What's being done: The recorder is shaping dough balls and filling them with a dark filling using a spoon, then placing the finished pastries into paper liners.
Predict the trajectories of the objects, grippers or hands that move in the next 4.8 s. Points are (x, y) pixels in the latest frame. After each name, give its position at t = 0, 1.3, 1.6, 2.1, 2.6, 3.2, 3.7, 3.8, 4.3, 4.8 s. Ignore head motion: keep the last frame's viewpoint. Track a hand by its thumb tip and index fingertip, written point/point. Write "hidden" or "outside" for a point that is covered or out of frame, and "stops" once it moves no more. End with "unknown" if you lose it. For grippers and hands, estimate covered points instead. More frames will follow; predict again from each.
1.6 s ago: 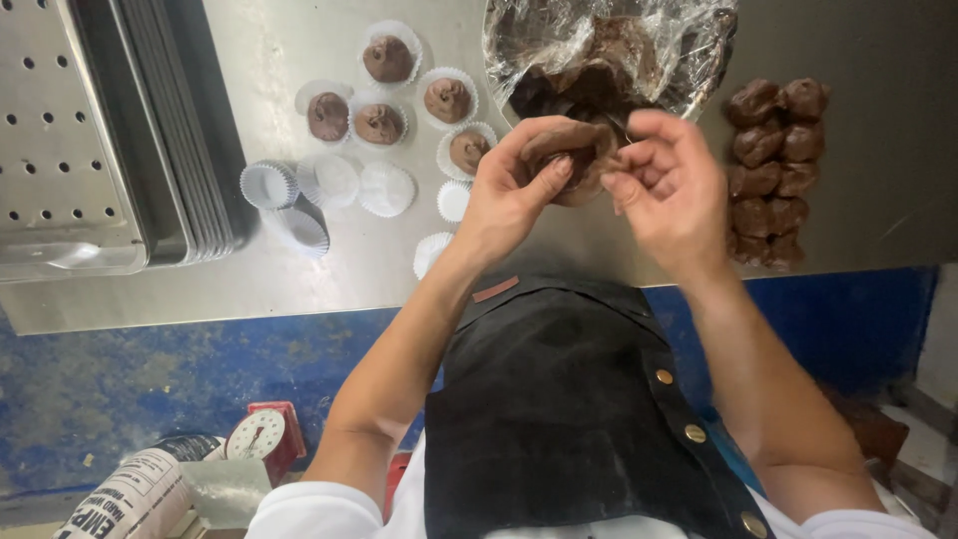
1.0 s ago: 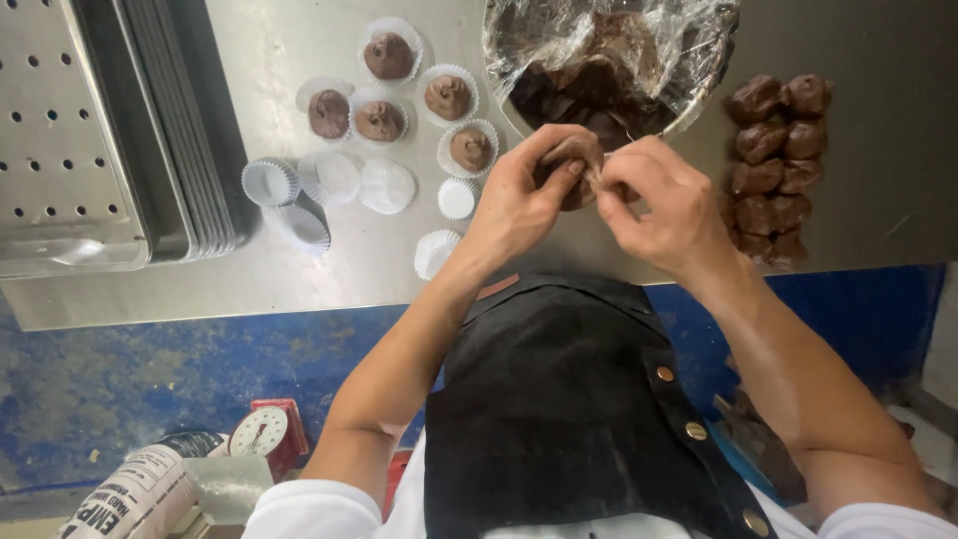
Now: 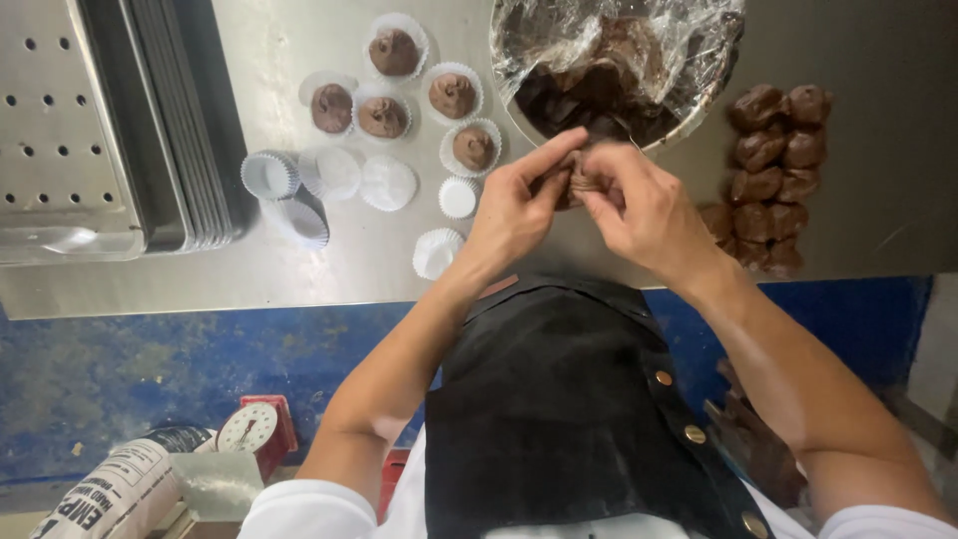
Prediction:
brown dough ball: (570, 180) (556, 175) (563, 181) (555, 185) (546, 178) (545, 181) (528, 206) (514, 211) (378, 219) (338, 219)
white paper liner: (388, 184) (388, 184) (388, 184) (388, 184) (388, 184) (388, 184) (388, 184) (388, 184) (388, 184) (368, 209)
left hand: (563, 173)/(578, 134) (510, 150)/(565, 152) (533, 149)/(585, 158) (538, 129)/(590, 174) (502, 122)/(575, 148) (520, 134)/(573, 161) (507, 168)/(563, 178) (493, 176)/(547, 185) (368, 232)/(387, 207) (313, 212)/(358, 180)
right hand: (583, 192)/(588, 173) (573, 183)/(579, 164) (580, 196)/(584, 177) (574, 194)/(579, 166) (571, 181)/(582, 165) (565, 185)/(575, 176) (552, 214)/(547, 205) (540, 224)/(534, 213) (415, 232)/(395, 194) (375, 232)/(363, 193)

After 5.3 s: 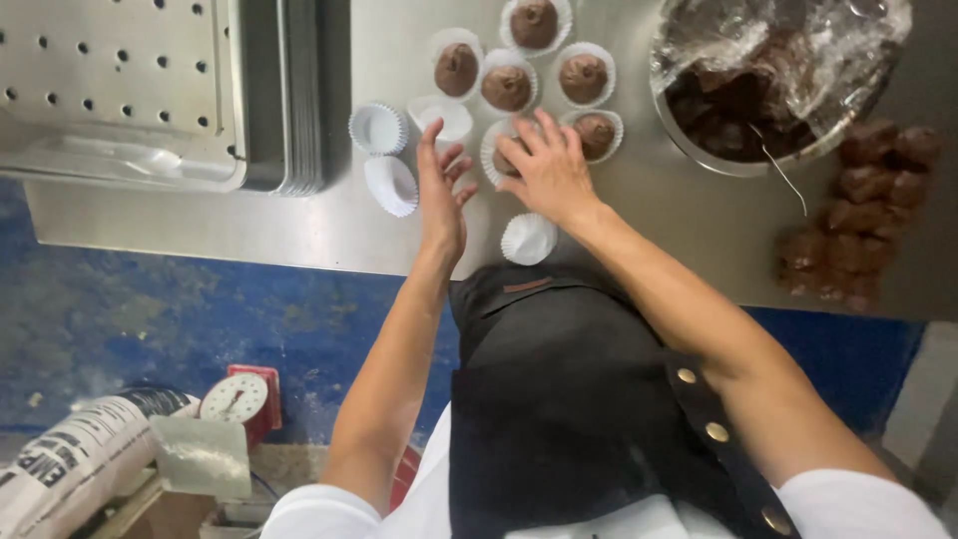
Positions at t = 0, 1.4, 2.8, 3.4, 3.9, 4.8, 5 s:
brown dough ball: hidden (720, 258) (698, 250) (675, 233) (627, 216) (665, 162) (674, 135)
metal spoon: (775, 165) (775, 165) (775, 165) (775, 165) (752, 148) (713, 148) (717, 154)
white paper liner: (506, 154) (548, 159) stops
left hand: (420, 147)/(441, 124) (662, 165)/(722, 150) (703, 284)/(709, 258) (677, 230)/(680, 204) (612, 193)/(623, 192) (641, 131)/(669, 130) (635, 108)/(683, 111)
right hand: (508, 186)/(505, 144) (719, 268)/(736, 241) (801, 253)/(797, 220) (808, 204)/(832, 165) (764, 171)/(769, 169) (737, 176)/(727, 157) (720, 187)/(730, 149)

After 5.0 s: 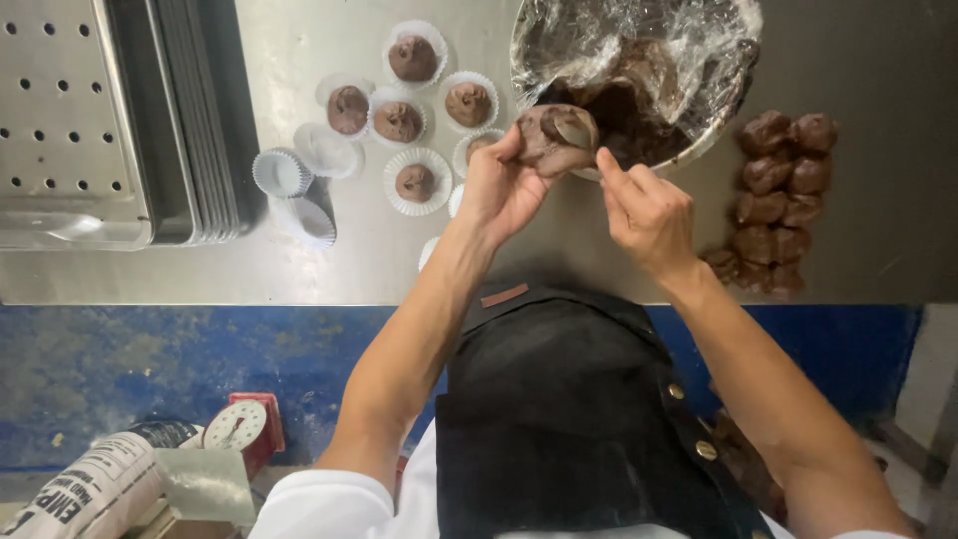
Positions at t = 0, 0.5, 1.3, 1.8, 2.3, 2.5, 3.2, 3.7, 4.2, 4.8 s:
brown dough ball: (555, 139) (479, 120) (529, 142) (525, 147) (563, 169) (575, 185) (582, 209) (583, 195) (578, 193) (570, 180)
metal spoon: (591, 153) (611, 131) (564, 156) (645, 155) hidden hidden hidden (641, 185) stops
left hand: (512, 119)/(559, 114) (437, 100)/(467, 89) (486, 125)/(523, 114) (508, 134)/(523, 110) (571, 177)/(573, 135) (585, 194)/(591, 154) (586, 235)/(601, 175) (554, 193)/(572, 143) (551, 170)/(576, 148) (529, 190)/(572, 138)
right hand: (603, 183)/(597, 147) (630, 151)/(623, 134) (577, 199)/(569, 161) (662, 171)/(658, 150) (598, 187)/(610, 168) (602, 208)/(610, 164) (603, 222)/(619, 202) (598, 215)/(609, 204) (591, 203)/(602, 162) (605, 205)/(595, 174)

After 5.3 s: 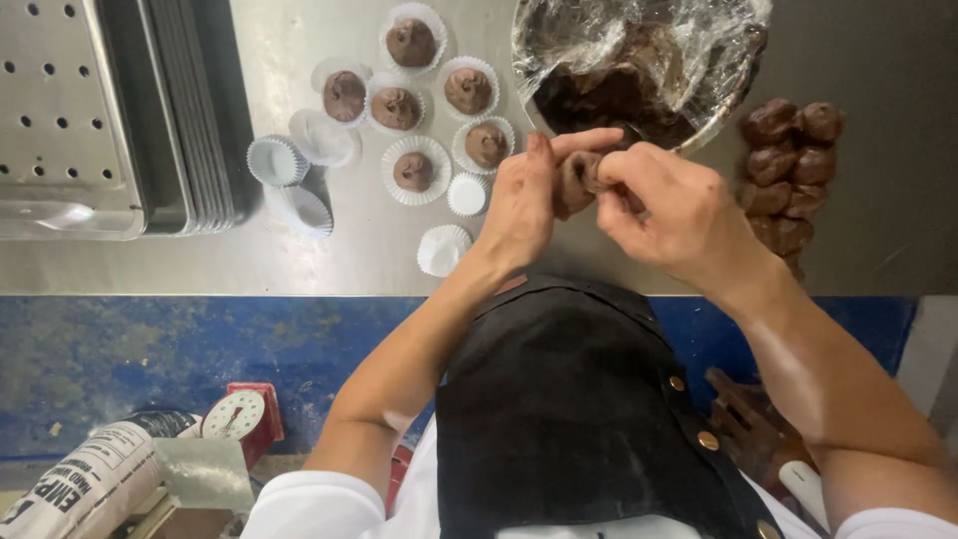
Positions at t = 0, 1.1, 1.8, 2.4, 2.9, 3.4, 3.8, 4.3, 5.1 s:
brown dough ball: (576, 180) (582, 172) (575, 158) (538, 181) (397, 287) (378, 308) (407, 298) (509, 233) (552, 213)
white paper liner: (443, 250) (443, 250) (443, 250) (443, 250) (443, 250) (422, 276) (450, 274) (518, 222) (553, 214)
white paper liner: hidden hidden hidden hidden hidden hidden (391, 256) (377, 235) (377, 235)
left hand: (534, 136)/(607, 136) (536, 115)/(603, 144) (519, 112)/(588, 126) (500, 138)/(565, 136) (395, 213)/(454, 194) (374, 260)/(412, 246) (346, 234)/(398, 211) (464, 199)/(472, 170) (677, 420)/(723, 386)
right hand: (603, 190)/(607, 176) (596, 183)/(602, 168) (600, 160)/(607, 141) (574, 178)/(579, 169) (487, 258)/(476, 212) (451, 279)/(428, 256) (475, 274)/(477, 208) (527, 219)/(532, 184) (719, 267)/(721, 255)

